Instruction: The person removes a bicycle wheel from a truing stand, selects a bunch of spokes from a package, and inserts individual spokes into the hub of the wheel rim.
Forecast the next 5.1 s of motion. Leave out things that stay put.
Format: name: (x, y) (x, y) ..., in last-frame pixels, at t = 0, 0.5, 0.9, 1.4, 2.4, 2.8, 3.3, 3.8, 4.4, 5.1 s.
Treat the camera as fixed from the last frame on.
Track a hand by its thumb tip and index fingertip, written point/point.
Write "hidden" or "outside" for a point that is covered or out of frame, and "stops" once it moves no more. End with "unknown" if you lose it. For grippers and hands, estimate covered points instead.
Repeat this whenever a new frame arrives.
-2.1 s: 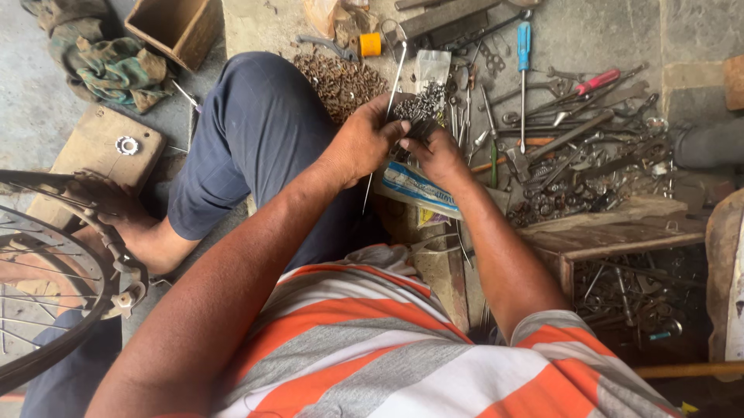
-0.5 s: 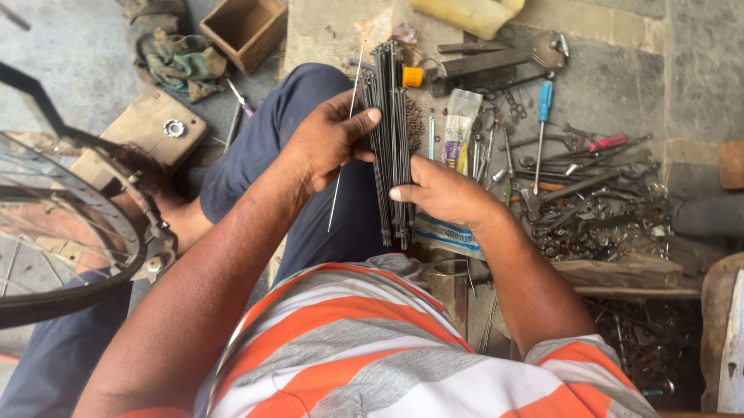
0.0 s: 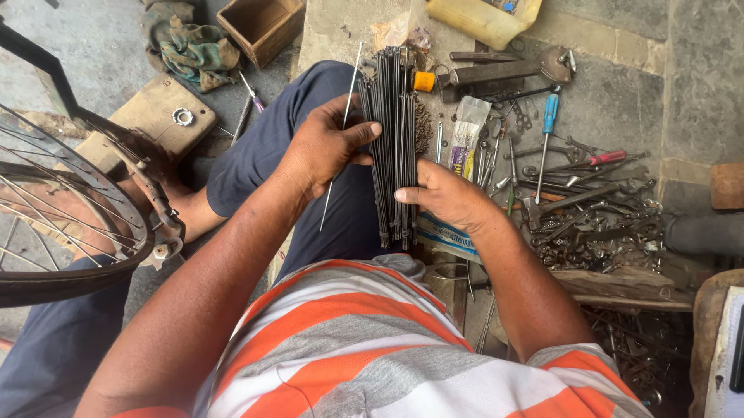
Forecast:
silver spoke: (341, 137) (330, 134) (327, 138) (319, 138) (342, 132) (336, 131) (333, 126) (331, 125) (332, 132) (265, 105)
tied bundle of dark spokes: (377, 160) (369, 162) (367, 163) (362, 164) (359, 123) (350, 127) (339, 126) (340, 125) (337, 132) (340, 124)
thick bunch of dark spokes: (402, 145) (410, 141) (415, 145) (451, 134) (427, 138) stops
left hand: (379, 127)/(378, 104) (372, 125)/(365, 108) (361, 131)/(359, 110) (348, 119)/(351, 110) (343, 99)/(364, 87) (333, 98)/(356, 89) (321, 92)/(338, 77) (324, 95)/(337, 80) (314, 90)/(337, 79) (313, 86)/(315, 91)
right hand: (398, 195)/(390, 177) (398, 181)/(393, 166) (393, 178)/(397, 164) (445, 159)/(464, 142) (351, 151)/(349, 127) (340, 156)/(345, 137) (339, 149)/(338, 134) (339, 151)/(340, 142) (335, 146)/(337, 140) (336, 142)/(339, 138)

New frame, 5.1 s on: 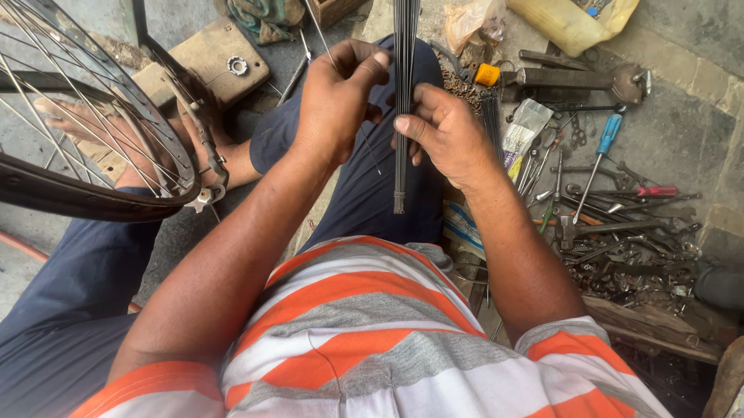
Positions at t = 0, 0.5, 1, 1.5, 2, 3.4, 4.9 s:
silver spoke: (334, 67) (338, 69) (457, 48) (377, 22) (302, 52) (340, 49) (358, 54)
tied bundle of dark spokes: (403, 102) (405, 98) (509, 50) (611, 40) hidden (358, 40) (376, 49)
left hand: (387, 58)/(386, 64) (385, 69)/(384, 64) (471, 62)/(469, 44) (391, 51)/(366, 33) (305, 76)/(315, 70) (332, 7)/outside (362, 57)/outside
right hand: (395, 120)/(398, 117) (399, 122)/(398, 116) (453, 79)/(461, 63) (592, 29)/(604, 19) outside (355, 53)/(337, 49) (380, 99)/(360, 86)

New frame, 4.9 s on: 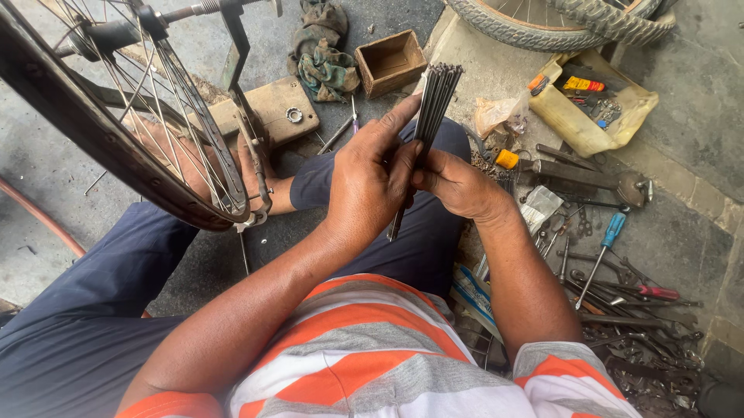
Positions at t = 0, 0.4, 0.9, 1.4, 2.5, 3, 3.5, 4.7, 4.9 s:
silver spoke: (412, 145) (409, 134) (388, 151) (383, 149) (383, 152) (387, 152) (386, 153) (352, 102) (368, 97)
tied bundle of dark spokes: (423, 139) (420, 142) (403, 151) (401, 156) (400, 158) (401, 149) (402, 153) (406, 149) (398, 154)
left hand: (413, 147)/(414, 95) (409, 139)/(405, 114) (387, 127)/(387, 121) (382, 120)/(383, 115) (383, 126)/(387, 122) (388, 134)/(389, 128) (388, 136)/(388, 129) (354, 122)/(354, 119) (391, 111)/(387, 83)
right hand: (415, 176)/(399, 161) (415, 173)/(397, 168) (399, 172)/(396, 174) (396, 164)/(395, 168) (393, 172)/(389, 171) (392, 175)/(393, 178) (392, 178)/(391, 178) (399, 169)/(393, 169) (387, 182)/(385, 177)

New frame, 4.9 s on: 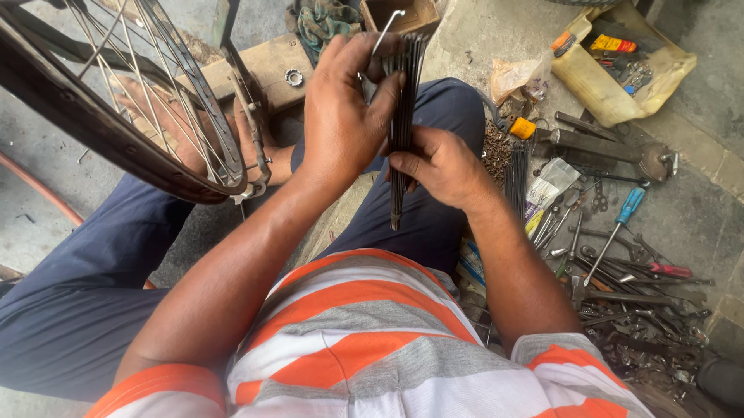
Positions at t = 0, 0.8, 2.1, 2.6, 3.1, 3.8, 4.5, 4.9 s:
silver spoke: (370, 60) (351, 49) (348, 116) (343, 111) (348, 116) (347, 119) (345, 119) (341, 113)
tied bundle of dark spokes: (402, 125) (400, 125) (423, 128) (418, 124) (416, 130) (415, 132) (413, 124) (422, 126)
single dark spoke: hidden hidden (386, 125) (381, 121) (389, 128) (387, 132) (380, 121) (374, 110)
left hand: (395, 77)/(391, 44) (363, 70)/(357, 55) (375, 75)/(379, 71) (375, 81)/(374, 68) (376, 84)/(375, 65) (370, 87)/(367, 76) (374, 89)/(369, 89) (364, 73)/(357, 75)
right hand: (390, 156)/(387, 151) (399, 156)/(394, 156) (407, 147)/(401, 140) (403, 150)/(400, 143) (404, 148)/(397, 143) (404, 145)/(397, 145) (403, 147)/(392, 144) (412, 137)/(405, 137)

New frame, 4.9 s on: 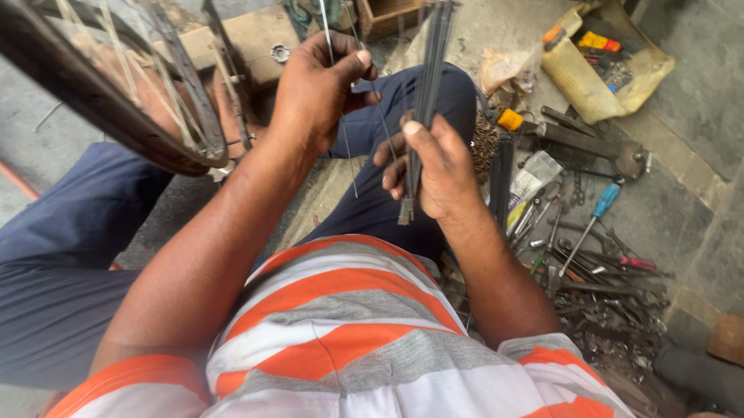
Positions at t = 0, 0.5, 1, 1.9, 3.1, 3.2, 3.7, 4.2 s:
silver spoke: (339, 93) (319, 76) (341, 75) (345, 105) (352, 113) (352, 112) (359, 114) (368, 117)
tied bundle of dark spokes: (423, 114) (417, 133) (442, 127) (417, 129) (390, 138) (391, 139) (402, 141) (398, 144)
single dark spoke: (374, 93) (364, 99) (380, 103) (378, 120) (366, 120) (369, 122) (361, 118) (370, 124)
left hand: (366, 51)/(358, 54) (319, 3)/(317, 4) (351, 11)/(354, 10) (331, 43)/(366, 37) (333, 46)/(370, 27) (335, 45)/(371, 26) (337, 38)/(360, 25) (370, 46)/(377, 26)
right hand: (413, 124)/(404, 124) (409, 156)/(402, 156) (414, 166)/(406, 151) (391, 163)/(388, 158) (372, 176)/(366, 176) (373, 176)/(368, 174) (386, 174)/(379, 173) (380, 179)/(376, 178)

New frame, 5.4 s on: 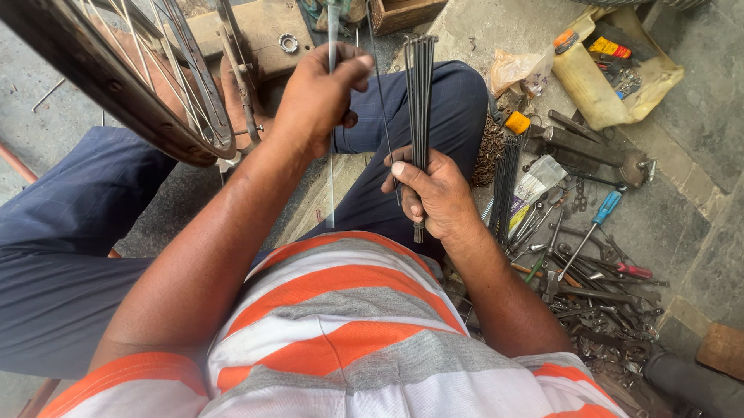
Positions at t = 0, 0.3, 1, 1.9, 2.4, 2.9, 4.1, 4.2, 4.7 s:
silver spoke: (332, 116) (323, 86) (350, 98) (350, 125) (312, 86) (342, 112) (377, 128) stops
tied bundle of dark spokes: (418, 137) (418, 137) (410, 139) (412, 130) (389, 154) (402, 141) (406, 151) stops
single dark spoke: (382, 102) (378, 104) (399, 111) hidden hidden (370, 138) (379, 128) stops
left hand: (365, 64)/(362, 68) (372, 58)/(370, 65) (398, 52)/(390, 49) (401, 93)/(394, 88) outside (338, 35)/(365, 45) (371, 50)/(378, 32) (368, 50)/(379, 31) (366, 49)/(381, 40)
right hand: (399, 167)/(393, 164) (429, 138)/(389, 148) (419, 145)/(384, 161) (417, 136)/(391, 153) (384, 178)/(378, 193) (376, 169)/(371, 165) (385, 173)/(375, 176) stops

